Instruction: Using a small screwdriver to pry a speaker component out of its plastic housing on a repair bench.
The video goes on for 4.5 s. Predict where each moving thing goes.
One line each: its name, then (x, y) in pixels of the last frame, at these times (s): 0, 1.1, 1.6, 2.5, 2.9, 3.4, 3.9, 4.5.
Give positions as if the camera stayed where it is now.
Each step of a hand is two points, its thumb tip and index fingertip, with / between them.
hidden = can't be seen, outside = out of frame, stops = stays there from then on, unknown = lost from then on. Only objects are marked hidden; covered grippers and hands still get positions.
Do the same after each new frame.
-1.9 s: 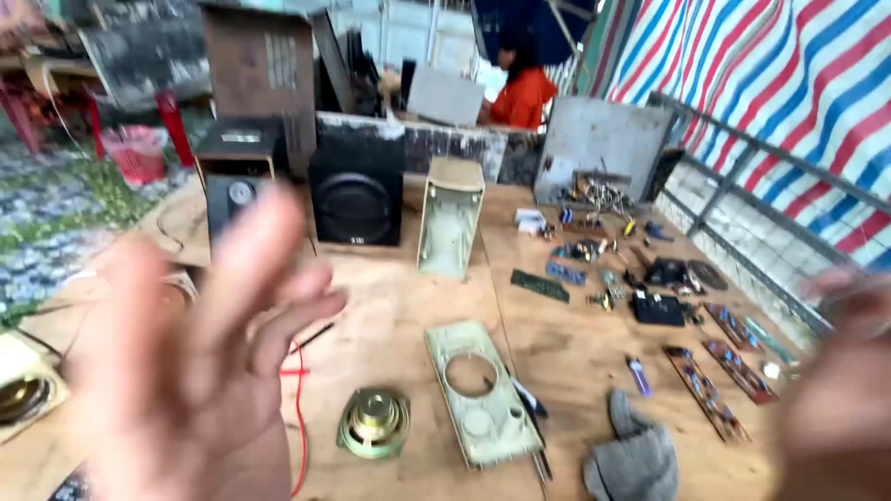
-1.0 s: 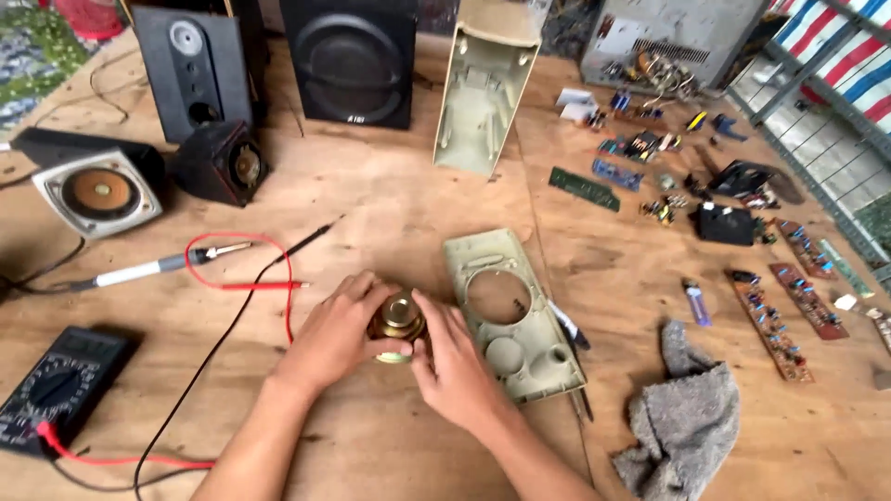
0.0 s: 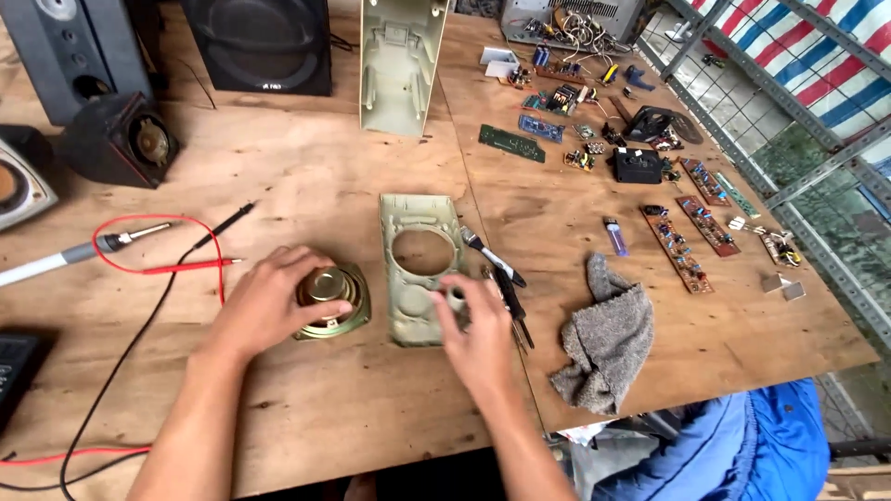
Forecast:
brass-coloured speaker driver: (330, 298) (308, 285) stops
beige plastic front panel with round holes: (423, 271) (404, 260) stops
small paintbrush: (491, 256) (464, 253) (474, 233) (480, 224) stops
left hand: (345, 311)/(335, 272) (426, 343)/(405, 281) (415, 334)/(399, 282) (412, 320)/(400, 286) stops
right hand: (437, 295)/(441, 279) (456, 258)/(455, 234) (467, 247)/(473, 217) (451, 260)/(464, 246) (458, 259)/(458, 253) (459, 261)/(458, 254) (466, 255)/(458, 248) (455, 263)/(452, 259)

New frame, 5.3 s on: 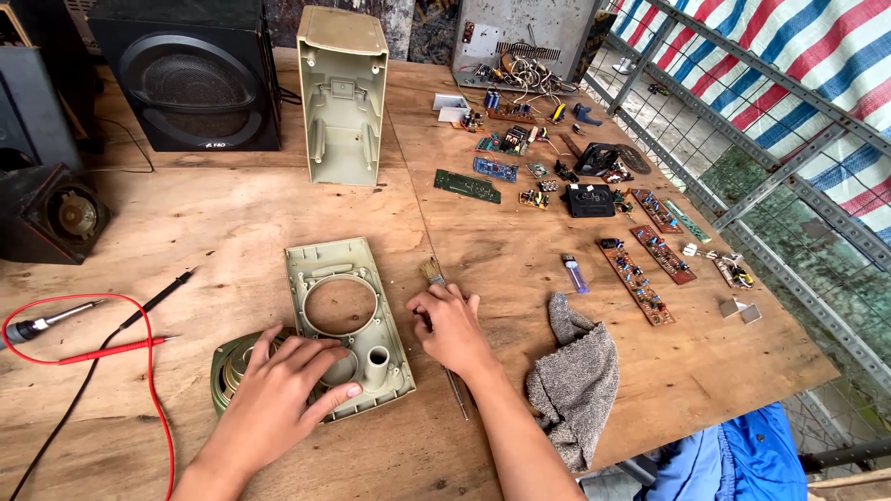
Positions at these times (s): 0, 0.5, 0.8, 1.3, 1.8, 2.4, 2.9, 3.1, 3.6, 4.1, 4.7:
beige plastic speaker enclosure: (343, 96) (343, 96) (343, 96) (343, 96) (343, 96) (343, 96) (343, 96) (343, 96) (350, 87) (239, 123) (177, 125)
left hand: (359, 392)/(346, 358) (360, 392)/(347, 358) (359, 392)/(346, 360) (360, 386)/(345, 356) (361, 390)/(344, 362) (328, 356)/(314, 330) (177, 165)/(152, 152) (243, 144)/(217, 122) (314, 134)/(307, 141) (196, 187)/(186, 193) (166, 207)/(114, 173)
right hand: (423, 323)/(410, 312) (420, 317)/(408, 314) (419, 312)/(410, 305) (418, 311)/(409, 309) (422, 314)/(410, 309) (417, 314)/(408, 311) (415, 305)/(415, 300) (415, 301)/(413, 298) (418, 289)/(413, 295) (416, 286)/(409, 286) (423, 287)/(414, 281)

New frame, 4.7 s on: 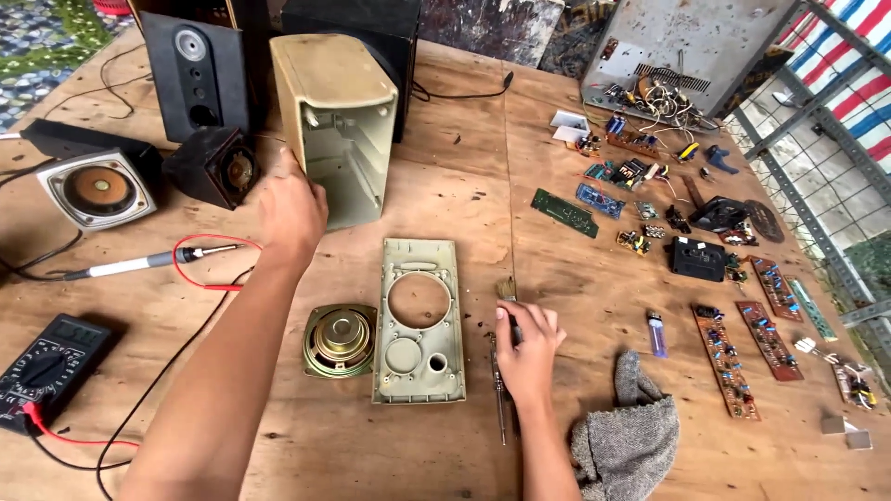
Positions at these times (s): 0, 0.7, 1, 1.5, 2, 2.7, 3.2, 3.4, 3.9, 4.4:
brass-coloured speaker driver: (340, 338) (356, 339) (338, 341) (334, 334) (324, 331) (322, 323) (338, 297) (409, 347) (420, 355) (425, 357)
beige plastic front panel with round holes: (419, 321) (426, 327) (415, 387) stops
beige plastic speaker enclosure: (337, 128) (338, 154) stops
left hand: (310, 187)/(280, 152) (358, 357)/(359, 314) (347, 355)/(334, 309) (341, 348)/(321, 308) outside/(385, 409) (328, 352)/(313, 301) (347, 328)/(336, 285) (395, 367)/(411, 327) (420, 376)/(432, 332) (425, 379)/(435, 336)
right hand: (502, 314)/(495, 306) (425, 384)/(430, 371) (407, 472)/(418, 445) (489, 402)/(500, 377) (496, 392)/(517, 375) (478, 329)/(478, 319) (516, 316)/(504, 301) (512, 315)/(498, 299) stops

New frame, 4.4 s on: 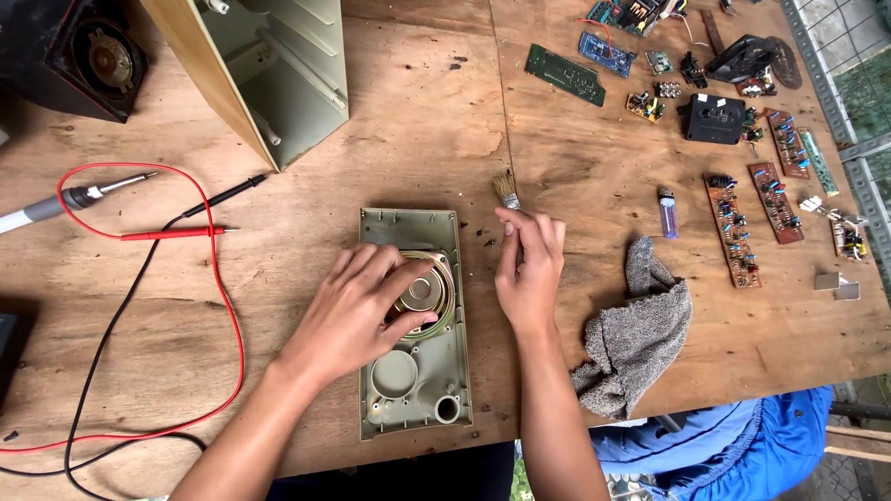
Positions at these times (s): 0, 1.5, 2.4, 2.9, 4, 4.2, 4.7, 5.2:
small clear-handled screwdriver: (504, 291) (504, 291) (504, 291) (504, 291) (504, 291) (517, 304) (543, 293) (485, 252)
right hand: (514, 225)/(497, 212) (469, 232)/(463, 225) (448, 258)/(442, 256) (449, 258)/(443, 260) (538, 311)/(553, 313) (512, 317)/(532, 315) (532, 289)/(542, 280) (498, 246)/(500, 220)

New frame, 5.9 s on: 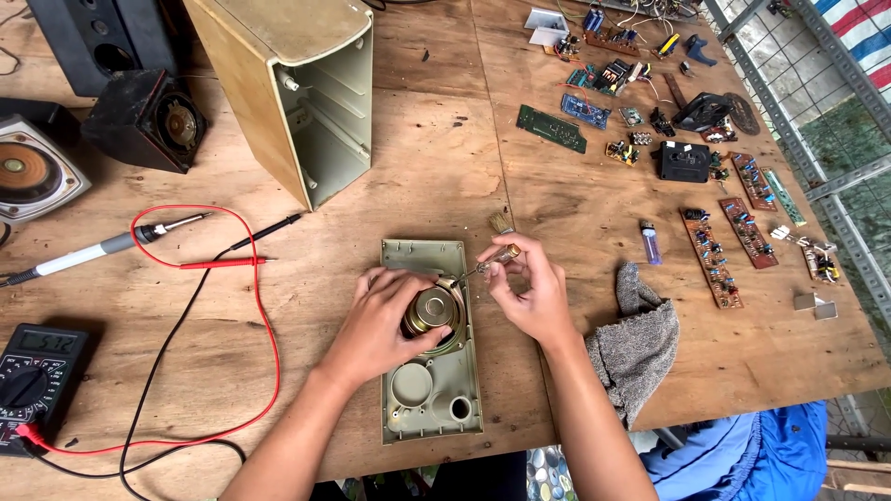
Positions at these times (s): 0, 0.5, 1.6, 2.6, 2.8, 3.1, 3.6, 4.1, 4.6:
small clear-handled screwdriver: (487, 263) (487, 264) (470, 275) (477, 273) (474, 274) (475, 272) (478, 274) (472, 278) (469, 277)
right hand: (497, 264)/(497, 241) (496, 264)/(493, 240) (481, 273)/(486, 263) (494, 277)/(489, 258) (490, 273)/(488, 259) (490, 271)/(478, 256) (483, 284)/(490, 262) (480, 281)/(501, 263) (483, 275)/(491, 261)

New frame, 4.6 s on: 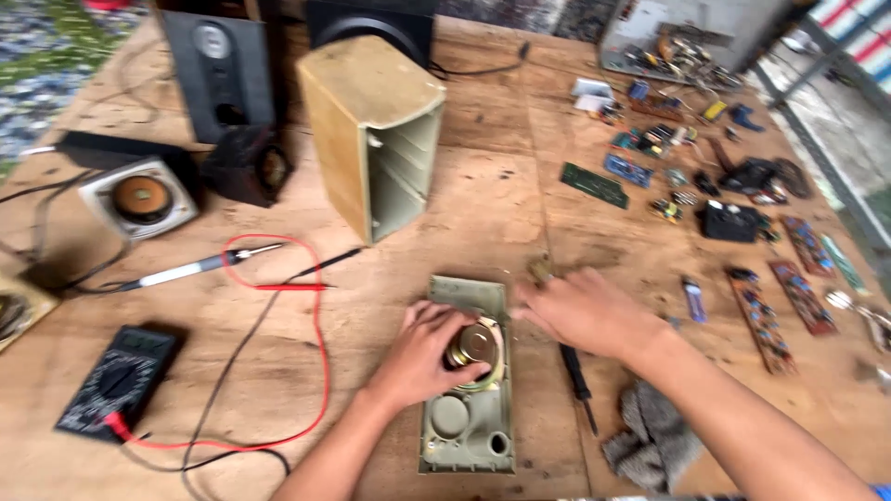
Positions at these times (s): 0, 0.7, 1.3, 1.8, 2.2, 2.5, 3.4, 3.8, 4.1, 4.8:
small clear-handled screwdriver: (509, 311) (504, 307) hidden hidden hidden hidden hidden hidden (583, 255) (536, 269)
left hand: (482, 369)/(477, 325) (479, 368)/(479, 328) (482, 367)/(480, 327) (483, 366)/(479, 325) (482, 368)/(480, 325) (483, 369)/(480, 325) (483, 368)/(479, 327) (484, 369)/(480, 328) (482, 366)/(477, 324) (460, 327)/(465, 299)
right hand: (523, 310)/(530, 298) (515, 308)/(523, 303) (515, 313)/(528, 302) (512, 307)/(520, 310) (534, 316)/(525, 307) (517, 311)/(532, 320) (516, 325)/(521, 319) (523, 325)/(525, 326) (579, 279)/(578, 274) (523, 288)/(522, 301)

